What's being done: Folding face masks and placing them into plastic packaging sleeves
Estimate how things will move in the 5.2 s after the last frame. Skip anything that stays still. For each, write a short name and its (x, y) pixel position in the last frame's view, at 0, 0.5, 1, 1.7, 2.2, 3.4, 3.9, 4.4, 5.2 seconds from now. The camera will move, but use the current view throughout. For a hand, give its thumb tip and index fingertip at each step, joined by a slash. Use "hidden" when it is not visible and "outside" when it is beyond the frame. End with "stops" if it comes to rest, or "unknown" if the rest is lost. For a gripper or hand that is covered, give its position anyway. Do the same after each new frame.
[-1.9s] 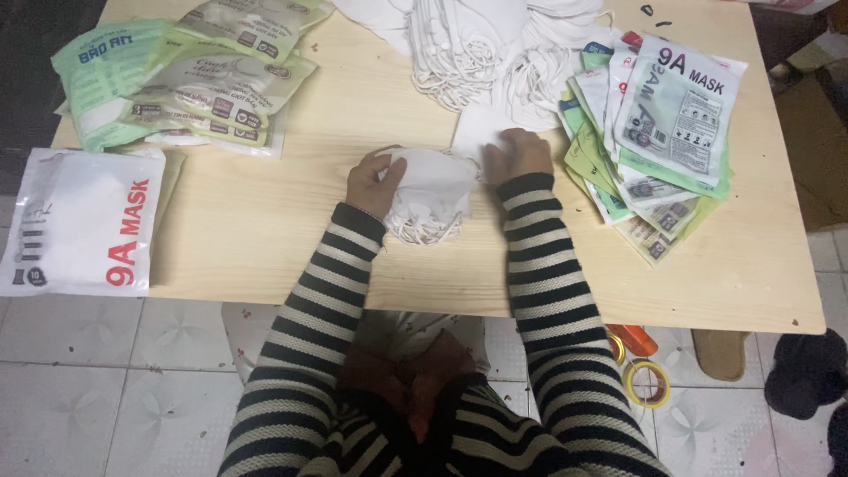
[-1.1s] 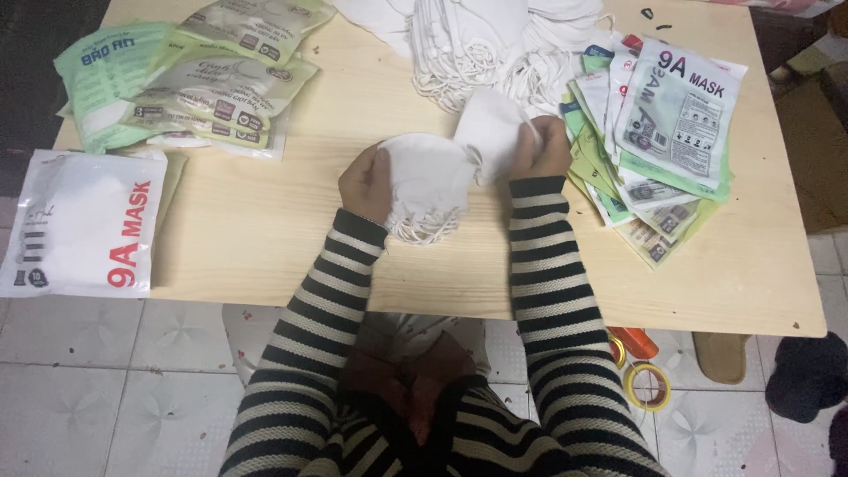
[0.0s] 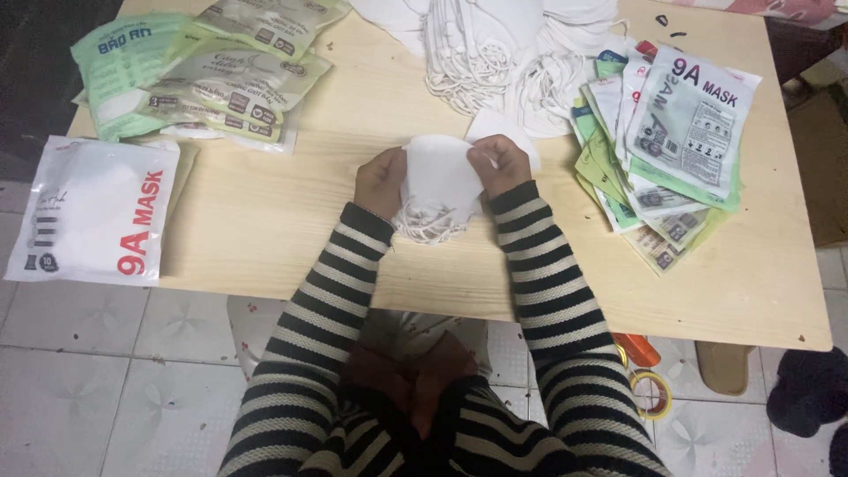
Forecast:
stack of white face masks: (435, 205) (434, 205) (433, 205) (435, 204) (436, 193) (433, 186) stops
white face mask: (501, 130) (501, 130) (501, 130) (501, 130) (501, 130) (522, 114) (461, 97) (461, 97) (484, 103)
right hand: (476, 146)/(478, 143) (472, 148)/(473, 146) (467, 150)/(462, 144) (476, 150)/(472, 146) (503, 142)/(506, 136) (547, 149)/(505, 90) (481, 141)/(464, 131) (468, 151)/(481, 124) (486, 116)/(497, 131)

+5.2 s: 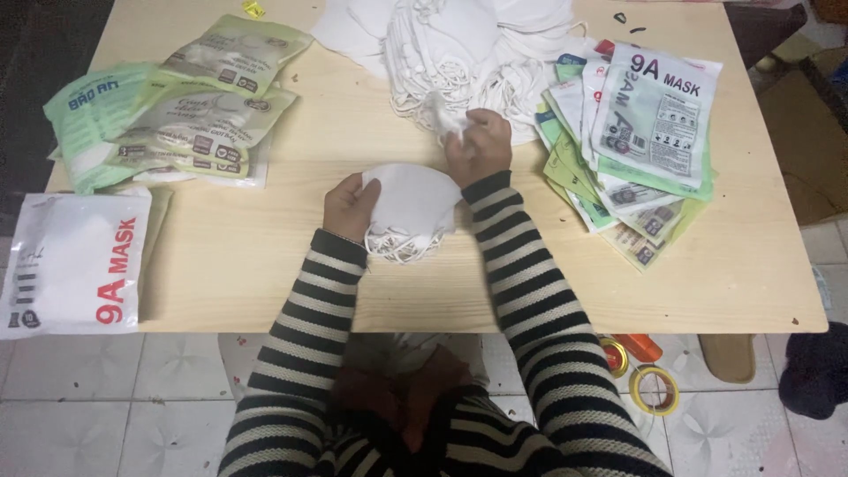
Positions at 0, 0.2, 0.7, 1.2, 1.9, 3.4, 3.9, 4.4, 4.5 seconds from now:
stack of white face masks: (408, 208) (409, 209) (410, 219) (410, 219) (409, 210) (441, 152) (457, 135) (450, 131) (450, 131)
stack of white face masks: hidden hidden hidden hidden hidden (355, 176) (387, 189) (393, 202) (394, 204)
white face mask: (450, 118) (475, 124) (405, 191) (407, 195) (407, 197) hidden hidden hidden hidden
white face mask: hidden hidden hidden hidden hidden hidden (471, 130) (403, 190) (401, 193)
left hand: (376, 184)/(378, 175) (377, 185)/(380, 176) (387, 185)/(390, 176) (388, 185)/(392, 173) (372, 178)/(381, 172) (329, 159)/(335, 151) (350, 166)/(352, 159) (358, 167)/(364, 154) (362, 168)/(369, 156)
right hand: (453, 131)/(466, 144) (463, 133)/(481, 155) (390, 192)/(395, 138) (399, 191)/(400, 151) (403, 187)/(413, 174) (461, 152)/(470, 124) (484, 135)/(488, 126) (416, 167)/(419, 157) (408, 172)/(415, 160)

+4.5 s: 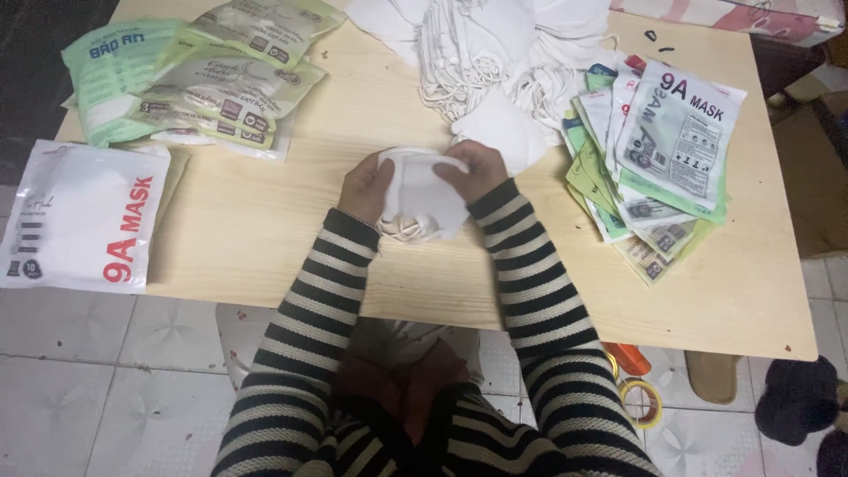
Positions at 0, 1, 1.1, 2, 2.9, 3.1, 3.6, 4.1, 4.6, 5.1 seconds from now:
white face mask: hidden (489, 126) (488, 126) (423, 185) stops
right hand: (434, 169)/(443, 157) (492, 151)/(521, 116) (504, 135)/(518, 114) (439, 167)/(443, 161) (439, 169)/(443, 156) (453, 166)/(453, 151) (497, 149)/(519, 124) (497, 151)/(508, 138) (491, 155)/(528, 112) (515, 126)/(522, 123)

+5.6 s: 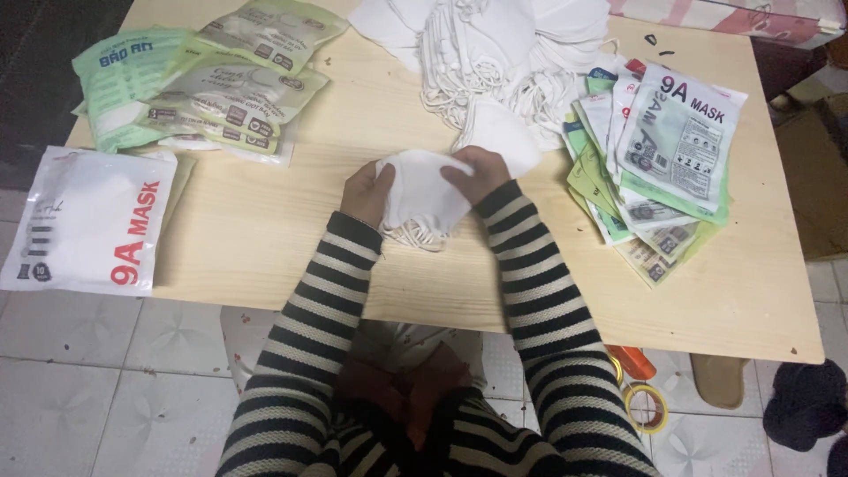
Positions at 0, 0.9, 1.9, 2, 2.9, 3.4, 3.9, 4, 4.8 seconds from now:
white face mask: hidden (494, 130) (487, 123) (467, 143) (425, 188) (425, 187) (421, 192) hidden hidden
white face mask: hidden hidden hidden hidden (491, 129) (494, 128) (472, 130) (450, 160) (422, 189)
right hand: (443, 170)/(449, 165) (493, 154)/(531, 120) (520, 116)/(520, 115) (485, 134)/(492, 126) (478, 156)/(516, 119) (492, 151)/(533, 117) (492, 122)/(500, 120) (469, 140)/(473, 136) (485, 156)/(517, 127)

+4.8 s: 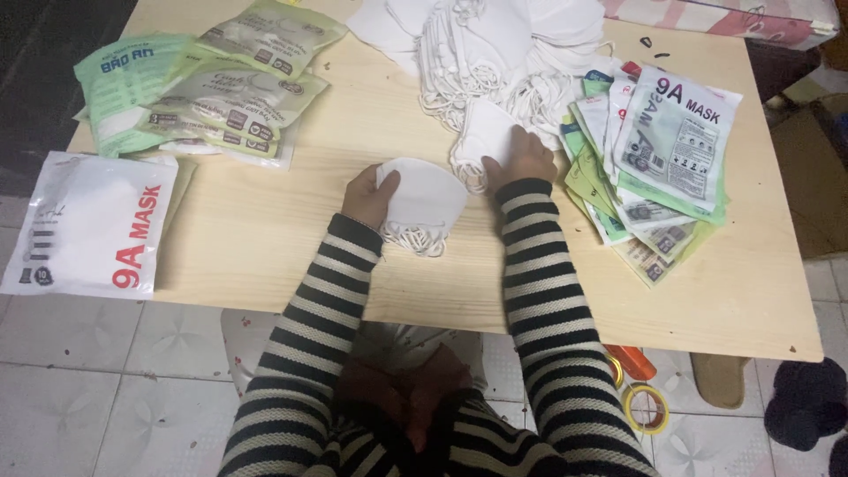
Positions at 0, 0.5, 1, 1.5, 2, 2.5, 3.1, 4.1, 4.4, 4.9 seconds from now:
white face mask: (489, 133) (488, 132) (484, 137) (426, 182) (425, 191) (426, 193) (427, 195) hidden hidden hidden
white face mask: hidden hidden hidden hidden hidden (491, 131) (481, 130) (426, 194) stops
left hand: (398, 171)/(397, 164) (398, 172)/(395, 164) (397, 171)/(395, 165) (392, 164)/(394, 163) (400, 171)/(397, 165) (406, 181)/(381, 137) (404, 181)/(410, 169) (406, 171)/(403, 169) stops
right hand: (485, 160)/(517, 130) (487, 160)/(522, 122) (505, 133)/(513, 129) (448, 163)/(453, 154) (477, 147)/(483, 139) (490, 157)/(524, 122) (511, 128)/(519, 123) (488, 161)/(524, 126) (496, 157)/(528, 124) (514, 126)/(521, 127)

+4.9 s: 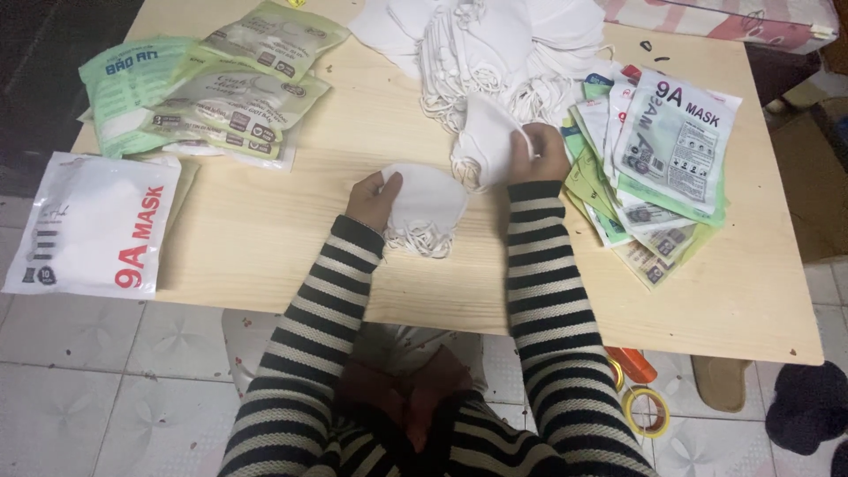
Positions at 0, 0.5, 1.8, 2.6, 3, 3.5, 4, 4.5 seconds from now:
stack of white face masks: (424, 207) (421, 219) (423, 218) (422, 217) (417, 225) (413, 215) (490, 146) (492, 145)
white face mask: (490, 136) (447, 174) (434, 188) (426, 196) (384, 169) (370, 163) (388, 177) (402, 189)
left hand: (404, 174)/(403, 172) (396, 172)/(396, 173) (394, 181)/(391, 157) (395, 174)/(394, 174) (345, 160)/(346, 157) (334, 160)/(339, 157) (356, 161)/(354, 159) (367, 167)/(375, 164)
right hand: (516, 130)/(523, 131) (481, 140)/(479, 144) (458, 158)/(463, 159) (448, 163)/(449, 161) (434, 181)/(449, 166) (417, 212)/(432, 170) (499, 157)/(526, 119) (500, 155)/(517, 125)

